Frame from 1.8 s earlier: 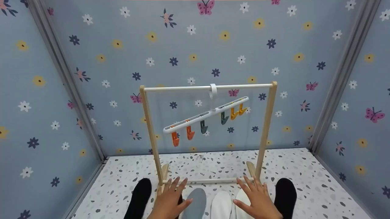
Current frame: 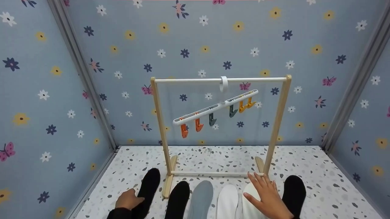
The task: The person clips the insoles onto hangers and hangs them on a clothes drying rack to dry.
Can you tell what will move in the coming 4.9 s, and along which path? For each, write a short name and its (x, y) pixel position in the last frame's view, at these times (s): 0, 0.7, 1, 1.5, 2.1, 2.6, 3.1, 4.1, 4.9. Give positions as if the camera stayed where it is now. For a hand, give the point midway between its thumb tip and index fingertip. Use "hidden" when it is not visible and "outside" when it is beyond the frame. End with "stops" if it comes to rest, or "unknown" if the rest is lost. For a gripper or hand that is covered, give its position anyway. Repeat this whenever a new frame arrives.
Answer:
black insole: (146, 193) (148, 191) (147, 189) (143, 181) (172, 177) (198, 178) (216, 180) (216, 181) (223, 184)
left hand: (136, 194) (141, 190) (140, 188) (136, 176) (164, 173) (189, 176) (203, 183) (204, 186) (210, 186)
right hand: (241, 180) (244, 181) (245, 180) (249, 167) (255, 132) (257, 111) (255, 103) (246, 99) (254, 107)

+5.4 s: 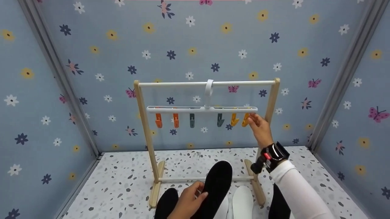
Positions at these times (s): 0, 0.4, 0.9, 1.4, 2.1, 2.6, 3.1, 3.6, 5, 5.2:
black insole: (214, 190) (219, 187) (224, 174) (234, 170) (240, 167) (243, 165) (245, 163) (245, 161) (246, 149) (246, 149)
left hand: (203, 188) (209, 179) (214, 169) (223, 165) (229, 161) (232, 160) (233, 158) (233, 156) (224, 170) (222, 173)

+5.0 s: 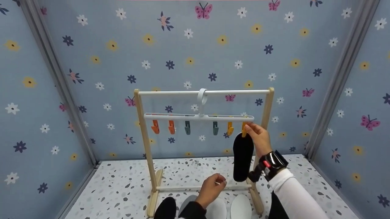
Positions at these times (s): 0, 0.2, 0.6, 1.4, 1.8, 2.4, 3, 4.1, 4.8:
black insole: (243, 157) (243, 156) (239, 154) (236, 157) (235, 157) (235, 161) stops
black insole: (165, 209) (165, 209) (165, 209) (165, 209) (165, 209) (163, 218) (163, 217) (163, 213) (167, 207)
left hand: (221, 178) (219, 181) (209, 182) (172, 190) (154, 202) outside outside (151, 216) (155, 207)
right hand: (241, 121) (241, 121) (242, 121) (241, 123) (242, 124) (243, 128) (229, 125) (223, 122) (224, 122)

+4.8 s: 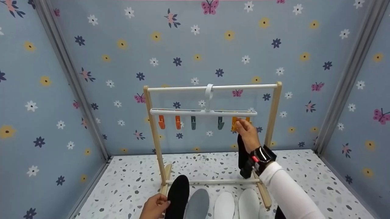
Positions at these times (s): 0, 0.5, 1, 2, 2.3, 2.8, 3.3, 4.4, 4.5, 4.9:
black insole: (177, 198) (191, 195) (211, 188) (225, 173) (226, 173) (225, 171) (225, 168) (223, 161) (223, 161) (221, 156)
left hand: (165, 199) (180, 190) (201, 177) (213, 163) (214, 163) (214, 161) (214, 158) (212, 154) (211, 154) (204, 159)

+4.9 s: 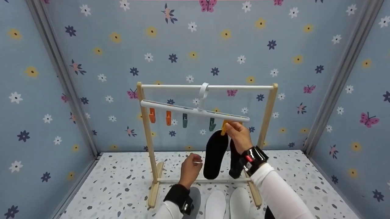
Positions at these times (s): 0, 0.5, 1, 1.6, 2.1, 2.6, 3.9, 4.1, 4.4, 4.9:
gray insole: (194, 203) (194, 203) (194, 203) (194, 203) (194, 203) (194, 203) (187, 209) (188, 207) (189, 205) (193, 204)
left hand: (197, 158) (188, 169) (182, 179) (181, 185) (177, 187) (176, 191) (181, 199) (181, 199) (181, 198) (183, 191)
right hand: (221, 120) (222, 119) (227, 121) (232, 122) (232, 121) (219, 121) (209, 119) stops

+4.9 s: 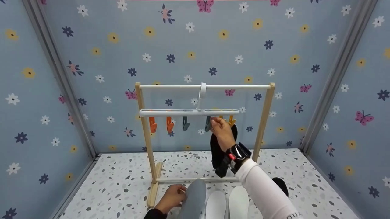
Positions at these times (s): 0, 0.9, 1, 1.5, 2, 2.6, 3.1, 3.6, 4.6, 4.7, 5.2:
gray insole: (194, 200) (197, 180) (197, 179) (200, 171) (202, 165) (204, 163) (206, 161) (205, 159) (210, 152) stops
left hand: (182, 191) (185, 165) (185, 163) (189, 154) (190, 149) (192, 147) (194, 145) (193, 144) (193, 161) (193, 162) (195, 174)

